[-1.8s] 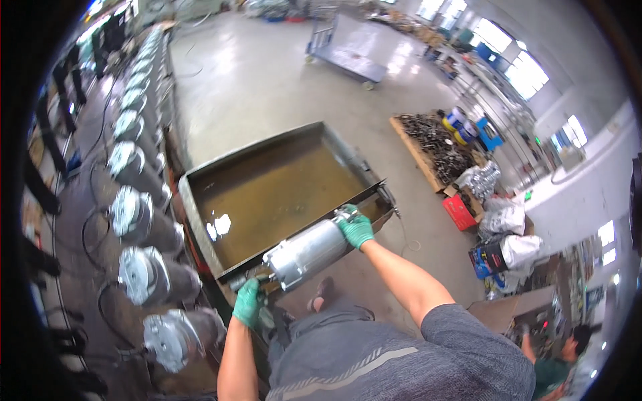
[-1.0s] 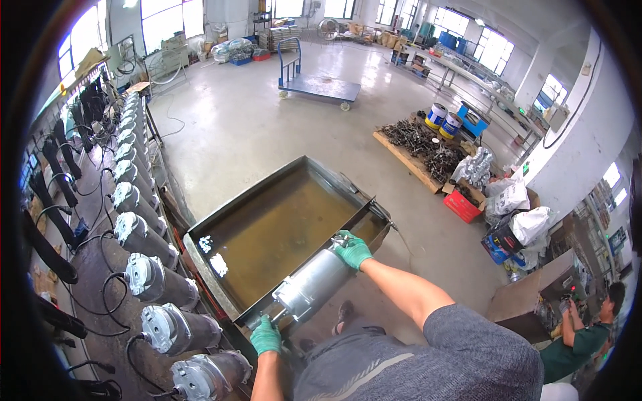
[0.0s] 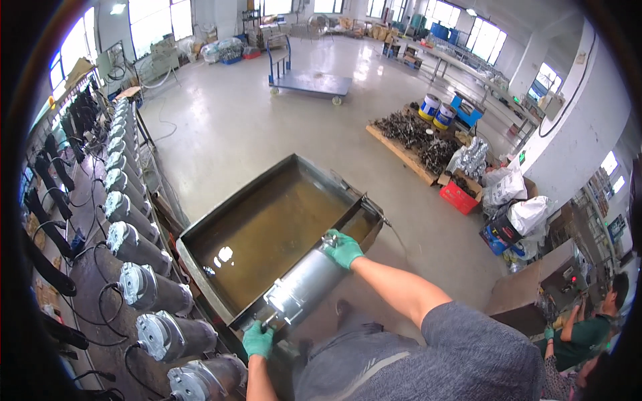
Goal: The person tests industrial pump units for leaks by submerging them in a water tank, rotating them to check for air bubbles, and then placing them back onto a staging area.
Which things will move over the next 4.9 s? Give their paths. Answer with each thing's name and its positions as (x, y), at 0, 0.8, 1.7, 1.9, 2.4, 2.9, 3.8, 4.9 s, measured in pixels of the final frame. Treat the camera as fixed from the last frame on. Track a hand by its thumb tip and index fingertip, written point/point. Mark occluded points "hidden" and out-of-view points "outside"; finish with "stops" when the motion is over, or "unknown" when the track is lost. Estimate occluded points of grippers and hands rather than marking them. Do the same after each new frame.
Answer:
air hose with metal nozzle: (387, 223) (390, 227) (306, 320) (291, 355) (286, 359) (284, 360) (285, 361) (337, 284)
left hand: (270, 327)/(262, 327) (259, 344)/(239, 335) (249, 318)/(255, 314) (236, 341)/(246, 341) (254, 326)/(259, 328) (256, 324)/(262, 328) (254, 324)/(260, 329) (290, 285)/(284, 281)
right hand: (324, 246)/(328, 233) (386, 224)/(395, 218) (330, 295)/(325, 290) (353, 252)/(352, 235) (332, 249)/(328, 245) (335, 248)/(327, 246) (334, 249)/(326, 247) (364, 267)/(353, 256)

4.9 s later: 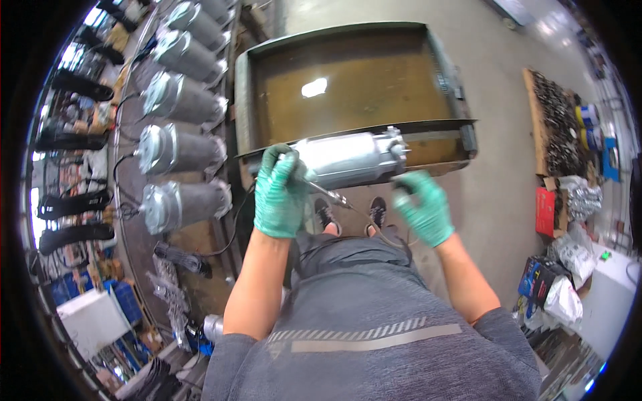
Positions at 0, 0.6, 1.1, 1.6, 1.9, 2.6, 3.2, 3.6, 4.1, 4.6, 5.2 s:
silver cylindrical pump: (343, 159) (343, 159) (343, 159) (339, 162) (335, 151) (354, 99) (340, 107) stops
air hose with metal nozzle: (337, 197) (478, 170) hidden hidden hidden (472, 168) stops
coiled black power cable: (184, 260) (184, 260) (184, 260) (181, 254) (191, 239) (216, 222) (224, 223) (222, 222) hidden hidden hidden
left hand: (291, 157)/(289, 148) (265, 202)/(261, 196) (259, 212)/(246, 199) (229, 212)/(228, 204) (225, 163)/(227, 152) (280, 122)/(281, 116) (284, 128)/(281, 134) stops
right hand: (400, 194)/(401, 172) (470, 171)/(472, 172) (457, 146)/(458, 139) (399, 146)/(390, 145) (414, 134)/(406, 137) (388, 80)/(385, 82) (386, 99)/(384, 89) (389, 104)/(388, 99) (386, 100)/(385, 96) (384, 100)/(384, 95) (437, 98)/(442, 100)

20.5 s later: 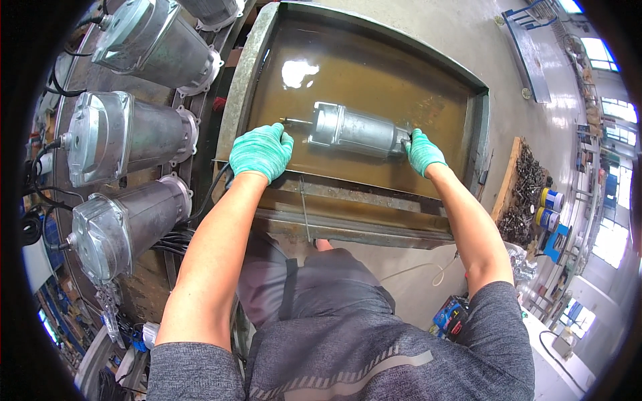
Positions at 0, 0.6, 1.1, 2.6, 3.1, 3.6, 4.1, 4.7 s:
silver cylindrical pump: (358, 132) (357, 131) (374, 133) (345, 215) (344, 213) (350, 213) stops
coiled black power cable: (176, 242) (175, 243) (175, 241) (156, 244) stops
left hand: (284, 134)/(275, 136) (284, 132)/(275, 136) (286, 130)/(276, 121) (191, 275)/(185, 260) (244, 218)/(230, 193) (260, 208)/(257, 194) (261, 204)/(261, 189) (262, 194)/(263, 187)
right hand: (407, 143)/(415, 138) (406, 141)/(414, 137) (423, 122)/(431, 113) (417, 220)/(418, 208) (417, 216)/(417, 207) (422, 232)/(419, 222) (422, 221)/(419, 217) (422, 220)/(419, 219)

